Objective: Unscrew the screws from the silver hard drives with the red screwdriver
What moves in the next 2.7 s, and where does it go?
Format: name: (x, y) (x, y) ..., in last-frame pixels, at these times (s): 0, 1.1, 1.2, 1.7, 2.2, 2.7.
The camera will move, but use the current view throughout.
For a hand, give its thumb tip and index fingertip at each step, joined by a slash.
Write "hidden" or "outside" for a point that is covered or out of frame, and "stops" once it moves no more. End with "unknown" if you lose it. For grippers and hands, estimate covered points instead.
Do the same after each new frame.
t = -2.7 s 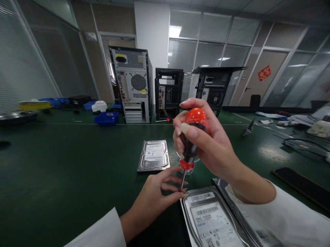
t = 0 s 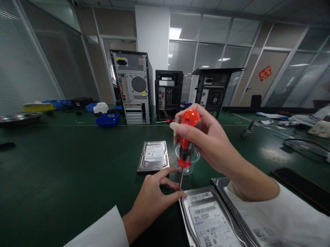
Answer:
left hand: (188, 193)/(182, 171) (179, 190)/(179, 168) (174, 181)/(175, 163) (173, 179)/(177, 170) (174, 181)/(179, 172) (173, 181)/(176, 166)
right hand: (175, 126)/(181, 122) (189, 111)/(178, 110) (184, 118)/(185, 116) (189, 116)/(177, 120) (188, 113)/(178, 120) (184, 117)/(177, 117)

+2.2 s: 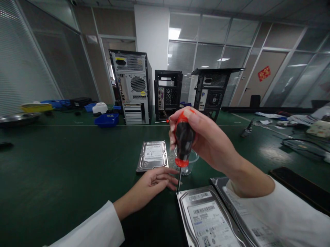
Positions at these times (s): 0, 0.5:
left hand: (172, 181)/(178, 172) (172, 181)/(175, 166)

